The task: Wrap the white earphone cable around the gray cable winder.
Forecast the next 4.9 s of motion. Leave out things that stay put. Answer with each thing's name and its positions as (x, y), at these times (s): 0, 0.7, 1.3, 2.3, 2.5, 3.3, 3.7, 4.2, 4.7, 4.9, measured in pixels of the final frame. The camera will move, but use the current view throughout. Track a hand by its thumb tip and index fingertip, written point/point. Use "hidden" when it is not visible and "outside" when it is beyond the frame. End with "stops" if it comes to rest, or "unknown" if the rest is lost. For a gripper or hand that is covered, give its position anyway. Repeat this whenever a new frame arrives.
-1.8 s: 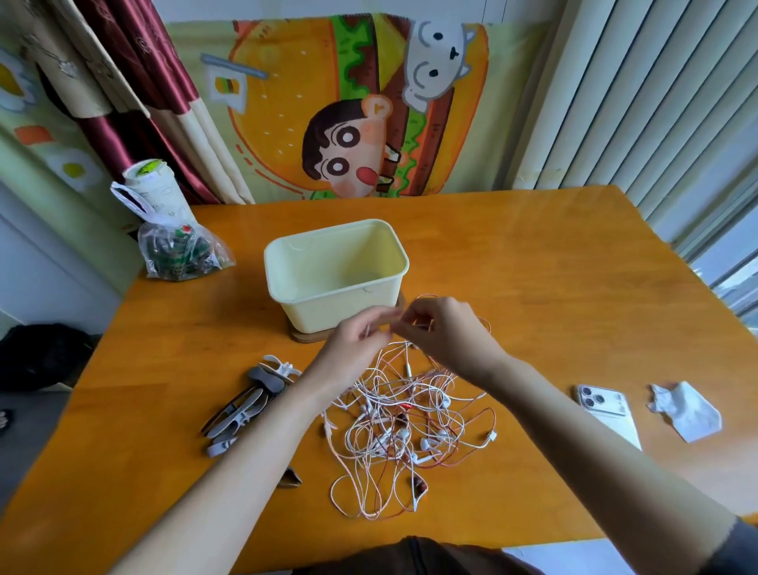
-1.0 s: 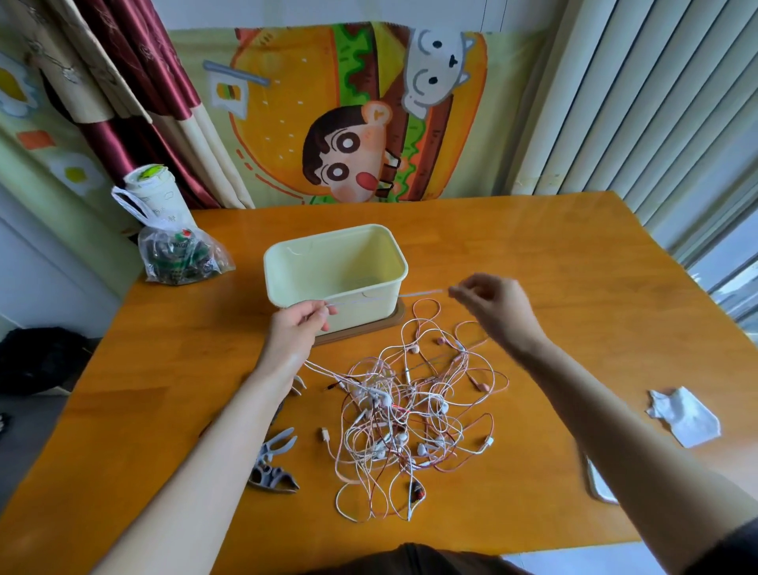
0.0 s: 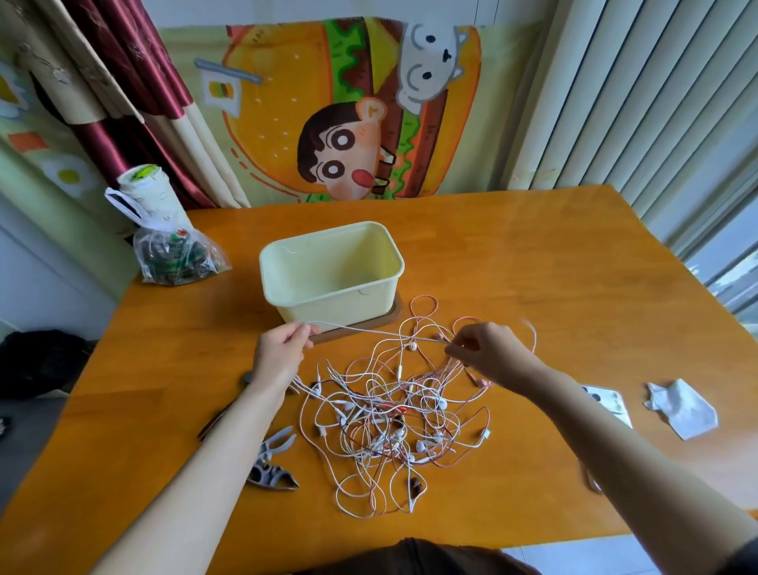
white earphone cable: (381, 336) (404, 372) (392, 355) (407, 357) (415, 347) (425, 360) (427, 375) (394, 392) (380, 404) (377, 406)
left hand: (302, 325)/(322, 329) (392, 360)/(403, 375) (323, 354)/(339, 364) (345, 339)/(350, 328) (364, 337)/(373, 332) (387, 361)/(399, 375) (392, 367)/(398, 382) (401, 390)/(398, 376) (276, 438)/(277, 418) (274, 447)/(270, 426)
right hand: (445, 347)/(455, 356) (417, 366)/(419, 372) (472, 354)/(451, 347) (504, 271)/(493, 274) (520, 240)/(509, 243) (477, 314)/(465, 329) (475, 378)/(473, 360) (391, 385)/(396, 403) (386, 399)/(387, 408) (382, 401)/(382, 409)

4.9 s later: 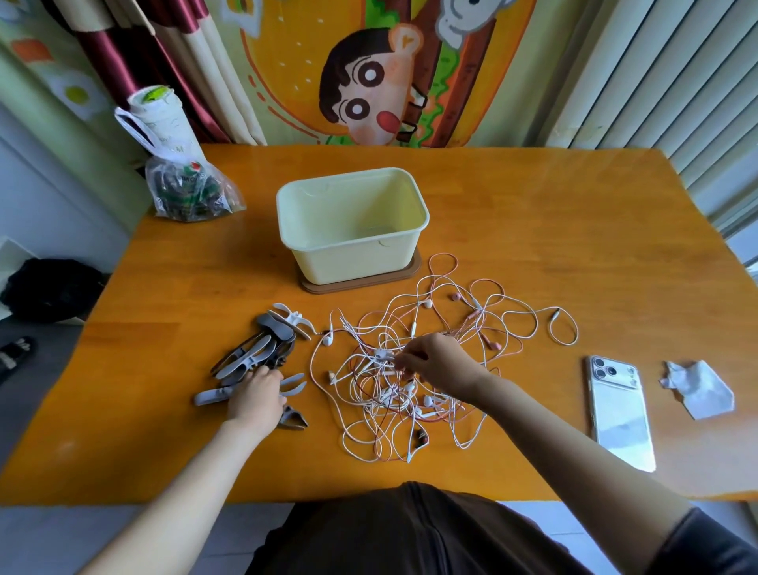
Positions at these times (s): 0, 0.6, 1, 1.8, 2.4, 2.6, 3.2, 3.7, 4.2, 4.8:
white earphone cable: (391, 358) (407, 333) (393, 299) (400, 288) (393, 295) (391, 295) (394, 296) (393, 293) (404, 298) (402, 308)
gray cable winder: (284, 385) (331, 346) (382, 335) (398, 327) (401, 311) (401, 308) (399, 300) (406, 300) (422, 297) (417, 316)
left hand: (285, 388)/(281, 368) (331, 328)/(335, 339) (386, 324)/(400, 321) (400, 315)/(408, 309) (392, 298)/(402, 297) (391, 298)/(405, 294) (389, 288)/(402, 288) (385, 287)/(388, 273) (408, 299)/(414, 272) (399, 311)/(416, 299)
right hand: (396, 353)/(395, 362) (415, 326)/(411, 338) (402, 297)/(395, 303) (411, 287)/(403, 290) (403, 303)/(405, 301) (410, 303)/(404, 300) (402, 297)/(401, 296) (403, 295)/(401, 287) (412, 298)/(407, 294) (416, 305)/(411, 296)

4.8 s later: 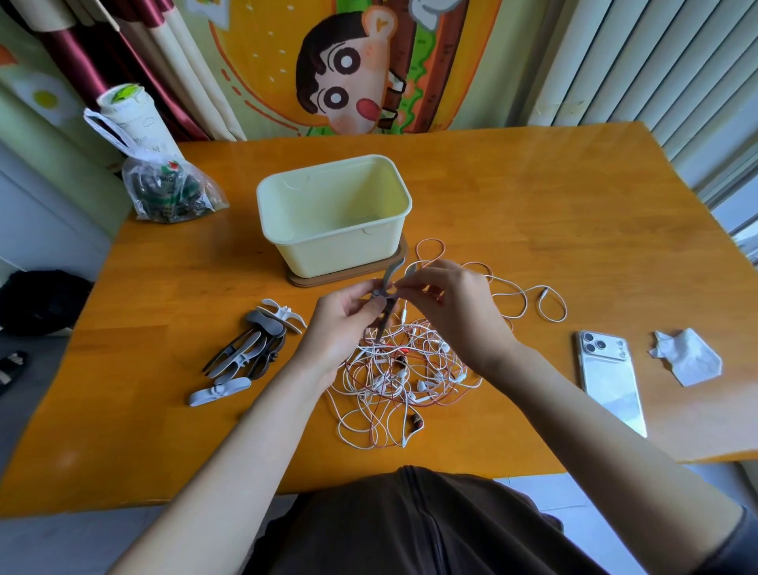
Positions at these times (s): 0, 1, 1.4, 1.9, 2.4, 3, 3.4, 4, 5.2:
white earphone cable: (386, 294) (379, 289) (367, 297) (401, 302) (384, 276) (366, 301) (403, 299) (373, 280) (388, 286)
gray cable winder: (388, 296) (376, 278) (366, 277) (399, 303) (383, 268) (364, 294) (401, 300) (367, 268) (388, 284)
left hand: (384, 297)/(399, 284) (369, 280)/(384, 267) (359, 280)/(364, 262) (391, 309)/(399, 281) (379, 273)/(394, 246) (360, 298)/(357, 273) (396, 312)/(410, 291) (363, 277)/(365, 258) (379, 288)/(395, 274)
right hand: (400, 290)/(395, 282) (394, 298)/(389, 313) (375, 315)/(373, 331) (420, 265)/(426, 271) (400, 289)/(391, 305) (391, 300)/(384, 308) (421, 270)/(424, 280) (395, 307)/(386, 324) (402, 301)/(397, 320)

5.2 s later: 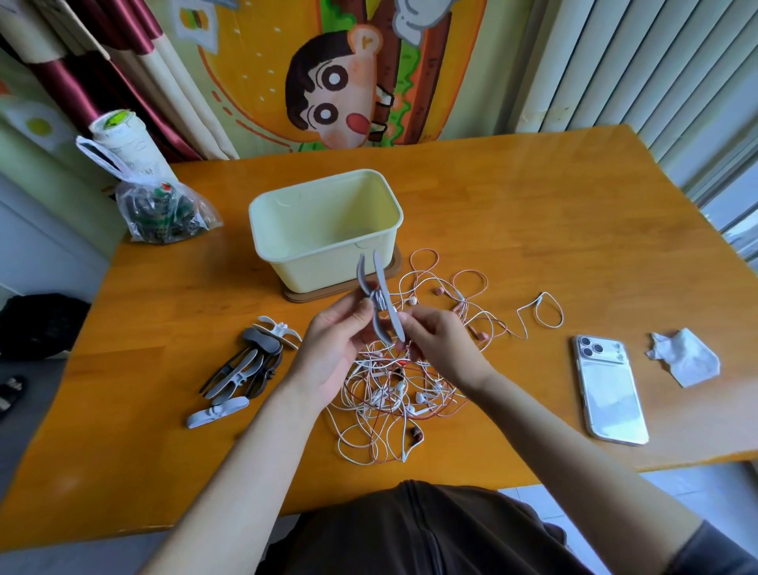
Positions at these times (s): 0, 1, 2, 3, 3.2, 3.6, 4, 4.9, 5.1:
white earphone cable: (380, 301) (392, 335) (376, 308) (378, 291) (368, 296) (382, 311) (392, 324) (367, 300) (377, 314)
gray cable winder: (380, 299) (392, 334) (374, 299) (378, 285) (363, 286) (381, 308) (394, 320) (365, 288) (381, 307)
left hand: (371, 304)/(387, 289) (381, 344)/(393, 318) (367, 305)/(371, 287) (374, 294)/(380, 272) (361, 295)/(363, 279) (371, 313)/(370, 288) (382, 328)/(394, 302) (358, 295)/(358, 268) (368, 309)/(368, 280)
right hand: (395, 315)/(391, 335) (405, 305)/(410, 320) (389, 327)/(380, 333) (399, 321)/(395, 341) (393, 329)/(384, 345) (400, 294)/(396, 316) (401, 296)/(408, 300) (387, 313)/(382, 329) (399, 309)/(396, 324)

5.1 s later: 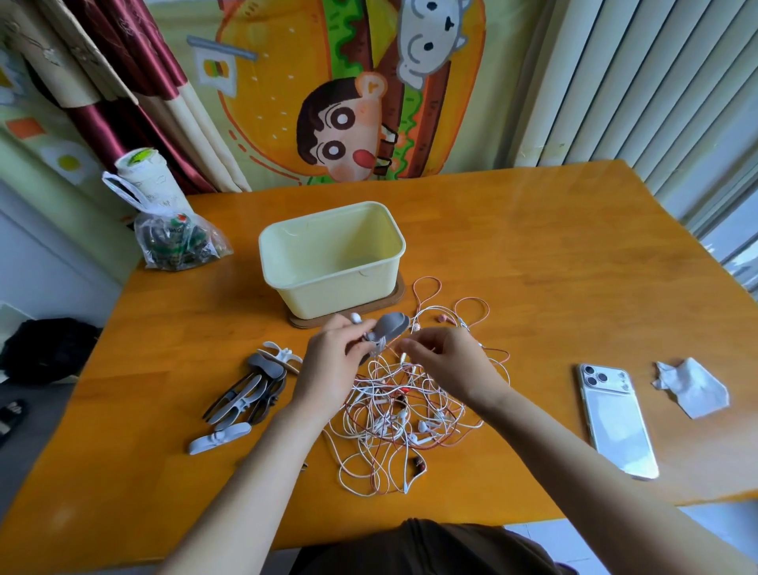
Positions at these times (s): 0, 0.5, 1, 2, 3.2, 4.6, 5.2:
white earphone cable: (379, 340) (392, 364) (383, 316) (396, 363) (374, 335) (361, 337) (400, 369)
gray cable winder: (383, 333) (393, 360) (384, 313) (397, 359) (374, 327) (359, 326) (400, 364)
left hand: (370, 335)/(371, 307) (385, 355)/(395, 326) (379, 321)/(390, 297) (379, 361)/(389, 330) (367, 334)/(376, 313) (354, 336)/(360, 316) (394, 374)/(407, 351)
right hand: (401, 336)/(397, 350) (419, 325)/(420, 343) (404, 327)/(398, 346) (413, 346)/(420, 357) (386, 357)/(374, 367) (378, 375)/(365, 375) (413, 329)/(416, 336)

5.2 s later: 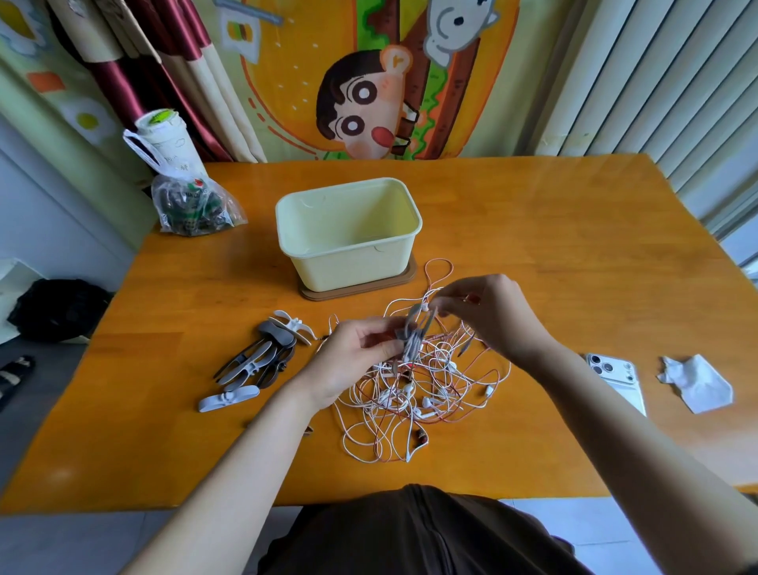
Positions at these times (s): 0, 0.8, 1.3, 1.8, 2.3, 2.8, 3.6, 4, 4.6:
white earphone cable: (413, 338) (383, 298) (411, 317) (420, 325) (397, 329) (393, 325) (402, 317) (396, 314) (403, 309)
gray cable winder: (413, 333) (379, 293) (410, 324) (417, 333) (399, 339) (404, 328) (405, 321) (407, 317) (405, 310)
left hand: (407, 343)/(422, 321) (376, 297)/(377, 275) (402, 323)/(409, 298) (416, 338)/(424, 317) (418, 337)/(413, 326) (412, 333)/(408, 324) (396, 307)/(406, 311) (405, 306)/(410, 305) (396, 296)/(402, 309)
right hand: (429, 301)/(432, 308) (404, 320)/(396, 318) (418, 301)/(412, 299) (432, 292)/(416, 299) (408, 324)/(407, 324) (410, 323)/(408, 322) (409, 315)/(409, 315) (407, 313)/(414, 316) (403, 308)/(409, 313)

